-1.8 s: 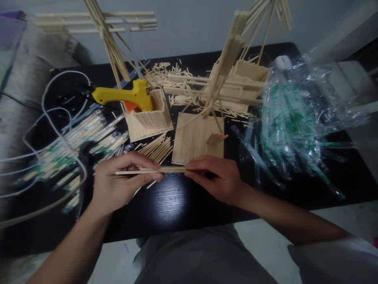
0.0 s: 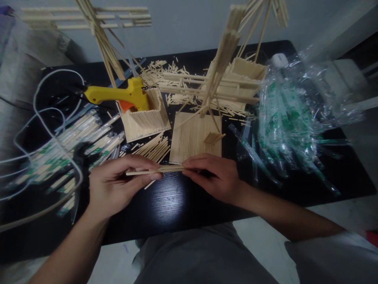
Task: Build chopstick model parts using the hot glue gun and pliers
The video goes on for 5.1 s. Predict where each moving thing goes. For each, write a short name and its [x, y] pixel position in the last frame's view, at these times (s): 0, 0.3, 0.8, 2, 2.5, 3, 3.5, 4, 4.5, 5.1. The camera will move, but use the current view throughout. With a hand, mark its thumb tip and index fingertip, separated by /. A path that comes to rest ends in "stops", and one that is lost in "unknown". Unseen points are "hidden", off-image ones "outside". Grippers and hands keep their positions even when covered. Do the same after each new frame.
glued wooden chopstick assembly: [167, 169] [167, 169] [168, 169] [164, 164] [159, 173] [159, 175] [160, 171] [160, 172] [163, 164] [175, 167]
left hand: [159, 174]/[155, 170] [160, 174]/[155, 168] [159, 174]/[155, 168] [154, 166]/[149, 161] [165, 176]/[163, 170] [166, 179]/[164, 175] [167, 175]/[165, 164] [168, 176]/[163, 169] [170, 172]/[166, 164] [170, 170]/[170, 173]

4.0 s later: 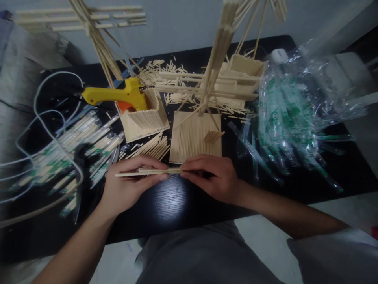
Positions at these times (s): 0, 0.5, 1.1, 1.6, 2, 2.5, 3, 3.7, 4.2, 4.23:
glued wooden chopstick assembly: [159, 171] [162, 163] [173, 167] [169, 167] [157, 170] [154, 174] [155, 169] [157, 168] [159, 164] [159, 164]
left hand: [167, 175]/[163, 169] [169, 172]/[165, 163] [169, 170]/[169, 173] [171, 173]/[172, 170] [171, 175]/[167, 168] [173, 178]/[169, 174] [161, 172]/[151, 166] [157, 171]/[150, 167] [151, 164]/[145, 160] [151, 164]/[145, 161]

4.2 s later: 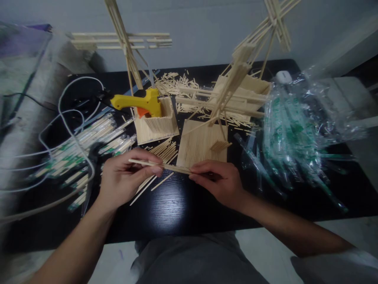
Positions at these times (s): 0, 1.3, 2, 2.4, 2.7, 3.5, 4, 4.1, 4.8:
glued wooden chopstick assembly: [169, 167] [183, 154] [175, 171] stops
single wooden chopstick: hidden [151, 177] [170, 166] [173, 170] [174, 171] [173, 171] [173, 171] [173, 172] [175, 174]
left hand: [163, 166]/[157, 163] [157, 157]/[155, 161] [157, 148]/[155, 155] [160, 150]/[157, 156] [163, 152]/[160, 158] [177, 161]/[169, 169] [178, 162]/[169, 170] unknown
right hand: [190, 177]/[190, 175] [189, 171]/[189, 162] [185, 184]/[181, 177] [184, 188]/[181, 179] [185, 188]/[182, 180] [184, 189]/[179, 185] [183, 191]/[176, 185] [183, 191]/[176, 186] [183, 192]/[176, 189]

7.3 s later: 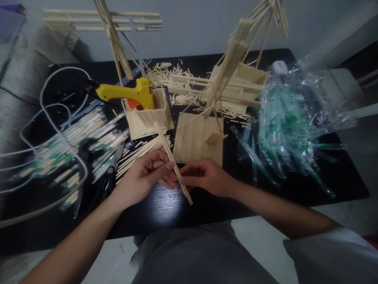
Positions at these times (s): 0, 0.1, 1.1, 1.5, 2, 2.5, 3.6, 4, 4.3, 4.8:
glued wooden chopstick assembly: [174, 163] [174, 163] [174, 163] [174, 162] [174, 164] [172, 166] [175, 164] [180, 160] [180, 159] [177, 153]
single wooden chopstick: [174, 166] [174, 166] [172, 163] [174, 164] [173, 169] [172, 170] [167, 167] [165, 174] [171, 172] [171, 172]
left hand: [179, 164]/[172, 170] [179, 164]/[172, 170] [180, 163]/[171, 169] [179, 163]/[171, 168] [177, 163]/[166, 166] [178, 168]/[174, 174] [173, 167]/[165, 178] [162, 168]/[153, 180] [122, 134]/[120, 138] [133, 98]/[122, 93]
right hand: [179, 183]/[176, 179] [179, 183]/[175, 179] [178, 182]/[171, 178] [177, 181]/[170, 180] [178, 182]/[169, 180] [178, 183]/[170, 184] [177, 185]/[177, 176] [180, 173]/[181, 166] [181, 172]/[182, 166] [181, 180]/[176, 162]

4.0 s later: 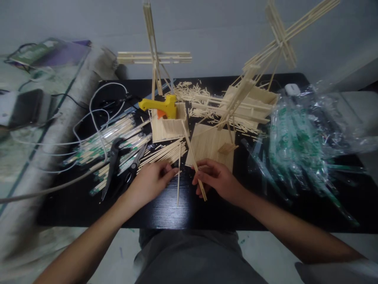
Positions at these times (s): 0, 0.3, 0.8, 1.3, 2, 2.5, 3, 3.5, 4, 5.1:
glued wooden chopstick assembly: [194, 163] [194, 162] [192, 157] [196, 154] [192, 146] [191, 148] [191, 149] [190, 149] [189, 150] [191, 145]
yellow hot glue gun: [161, 106] [161, 106] [161, 106] [104, 88] [159, 156] [164, 166] [164, 167] [160, 162] [155, 157] [157, 103]
left hand: [178, 169]/[168, 179] [153, 136]/[149, 140] [163, 109]/[154, 105] [137, 121]/[121, 110] [164, 163]/[163, 166] [166, 172]/[164, 172] [166, 173]/[164, 174] [164, 167]/[162, 168] [160, 163]/[156, 165] [164, 113]/[148, 110]
right hand: [194, 174]/[194, 170] [195, 173]/[195, 169] [194, 180]/[190, 165] [196, 174]/[194, 161] [195, 184]/[190, 163] [195, 184]/[190, 165] [195, 186]/[190, 166] [195, 185]/[189, 166] [195, 186]/[189, 168] [197, 180]/[189, 166]

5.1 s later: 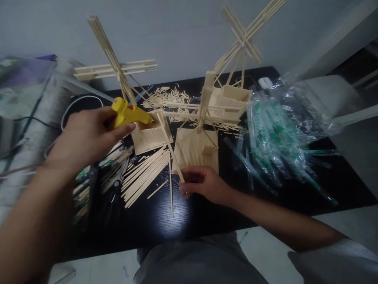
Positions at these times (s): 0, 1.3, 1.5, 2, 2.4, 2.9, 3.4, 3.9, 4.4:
glued wooden chopstick assembly: [172, 154] [178, 154] [173, 154] [164, 162] [162, 164] [162, 162] [165, 159] stops
single wooden chopstick: [171, 185] [167, 176] [161, 168] [155, 165] [156, 165] [158, 164] [162, 160] stops
left hand: [138, 125]/[123, 123] [170, 168]/[165, 176] [164, 159]/[158, 168] [158, 155]/[153, 162] [159, 154]/[153, 161] [161, 158]/[157, 164] [170, 171]/[168, 176] [169, 171]/[168, 176] [171, 172]/[169, 179]
right hand: [180, 190]/[173, 175] [182, 183]/[178, 171] [180, 188]/[176, 177] [177, 197]/[171, 186] [176, 198]/[170, 186] [177, 197]/[171, 185] [178, 192]/[174, 183] stops

